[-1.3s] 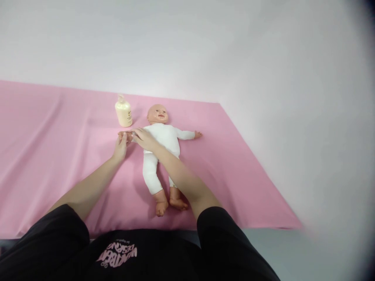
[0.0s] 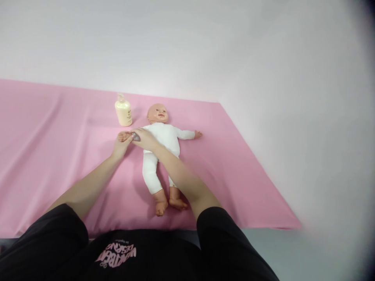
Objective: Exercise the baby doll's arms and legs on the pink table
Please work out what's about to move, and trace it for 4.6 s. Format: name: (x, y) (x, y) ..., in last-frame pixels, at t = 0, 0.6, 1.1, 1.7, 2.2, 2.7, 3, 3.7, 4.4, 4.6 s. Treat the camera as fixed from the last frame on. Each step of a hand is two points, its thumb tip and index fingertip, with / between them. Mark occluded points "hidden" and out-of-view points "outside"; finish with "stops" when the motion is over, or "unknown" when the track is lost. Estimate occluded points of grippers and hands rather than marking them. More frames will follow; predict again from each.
left hand: (134, 136)/(129, 133) (135, 137)/(130, 132) (131, 134)/(126, 132) (128, 132)/(124, 132) (128, 132)/(126, 133) (125, 131)/(123, 133) (124, 132)/(119, 132) (115, 130)/(114, 130) (118, 137)/(119, 135) (120, 137)/(123, 135)
right hand: (131, 141)/(128, 134) (134, 140)/(129, 131) (134, 140)/(130, 131) (135, 140)/(130, 132) (134, 140)/(130, 133) (134, 140)/(129, 133) (133, 141)/(129, 136) (134, 142)/(131, 138) (144, 134)/(143, 133) (156, 142)/(155, 142)

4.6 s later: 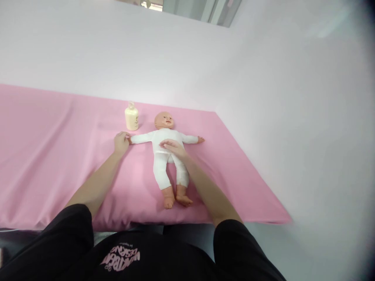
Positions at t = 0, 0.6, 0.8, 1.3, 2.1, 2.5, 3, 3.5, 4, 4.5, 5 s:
left hand: (128, 140)/(131, 138) (157, 157)/(158, 156) (163, 166)/(170, 171) (163, 173)/(171, 172) (166, 176)/(174, 173) (170, 178)/(174, 177) (168, 178)/(174, 176) (166, 176)/(171, 177) (164, 173)/(176, 179) (163, 172)/(174, 179) (173, 188)/(179, 187)
right hand: (162, 144)/(160, 144) (169, 153)/(164, 153) (169, 158)/(163, 153) (166, 206)/(156, 186) (161, 201)/(161, 192) (166, 209)/(159, 191) (167, 207)/(159, 188) (163, 200)/(157, 189) (165, 206)/(160, 193) stops

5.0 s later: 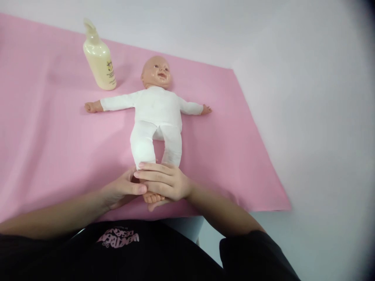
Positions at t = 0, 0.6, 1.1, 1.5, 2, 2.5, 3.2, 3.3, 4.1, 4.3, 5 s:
left hand: (151, 190)/(164, 183) (152, 187)/(163, 180) (152, 187)/(162, 187) (135, 159)/(159, 169) (136, 150)/(161, 164) (142, 154)/(166, 167) (144, 160)/(165, 167) (144, 162)/(165, 170) (147, 169)/(165, 177) (146, 172)/(163, 176) (146, 168)/(158, 172)
right hand: (144, 207)/(137, 185) (144, 206)/(139, 181) (145, 205)/(140, 181) (144, 200)/(139, 181) (143, 199)/(137, 181) (141, 205)/(140, 186) (143, 205)/(140, 190) (142, 205)/(142, 191) (143, 209)/(135, 190) (142, 202)/(135, 188) (142, 203)/(138, 187)

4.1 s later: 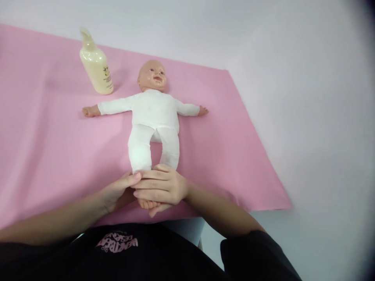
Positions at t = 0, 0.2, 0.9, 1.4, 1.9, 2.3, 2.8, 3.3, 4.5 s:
left hand: (145, 172)/(163, 179) (144, 175)/(161, 179) (144, 171)/(156, 174) (148, 175)/(157, 172) (149, 175)/(152, 172) (149, 174)/(154, 165) (142, 168)/(154, 171) (145, 170)/(157, 178) (150, 168)/(154, 177)
right hand: (142, 212)/(133, 194) (141, 205)/(134, 192) (141, 206)/(136, 190) (140, 208)/(137, 190) (139, 204)/(136, 191) (138, 203)/(133, 190) (141, 205)/(135, 184) (145, 203)/(138, 191) (142, 206)/(137, 188)

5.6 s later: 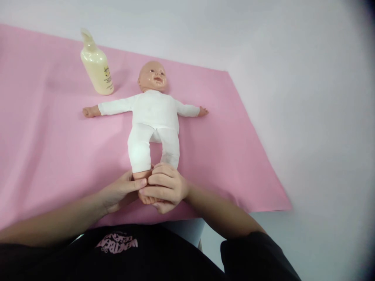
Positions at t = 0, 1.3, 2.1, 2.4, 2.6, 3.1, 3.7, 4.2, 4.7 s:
left hand: (151, 181)/(157, 182) (140, 161)/(160, 174) (143, 160)/(161, 172) (146, 165)/(157, 178) (147, 168)/(157, 170) (154, 183)/(162, 174) (153, 182)/(160, 173) (154, 179)/(160, 176) (149, 167)/(154, 178)
right hand: (150, 202)/(141, 195) (142, 214)/(140, 190) (140, 215)/(141, 192) (140, 217)/(144, 193) (138, 211)/(145, 192) (143, 222)/(145, 193) (140, 207)/(146, 192) (144, 222)/(142, 194) (142, 212)/(139, 190)

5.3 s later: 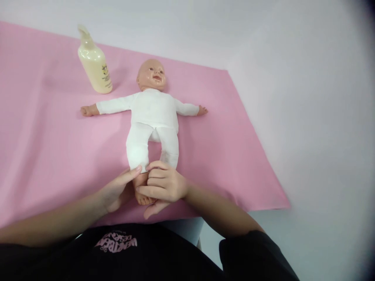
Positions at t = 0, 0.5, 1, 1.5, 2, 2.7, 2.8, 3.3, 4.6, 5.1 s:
left hand: (147, 165)/(154, 179) (148, 185)/(151, 179) (146, 167)/(150, 175) (143, 163)/(152, 168) (140, 162)/(144, 157) (132, 175)/(133, 165) (134, 175)/(138, 164) (139, 171)/(150, 164) (128, 162)/(149, 160) unknown
right hand: (141, 217)/(138, 190) (142, 206)/(137, 192) (141, 203)/(134, 191) (141, 189)/(149, 186) (141, 184)/(153, 174) (149, 169)/(160, 174) (151, 166)/(160, 173) (156, 161)/(161, 170) (150, 187)/(141, 175) (144, 186)/(140, 176)

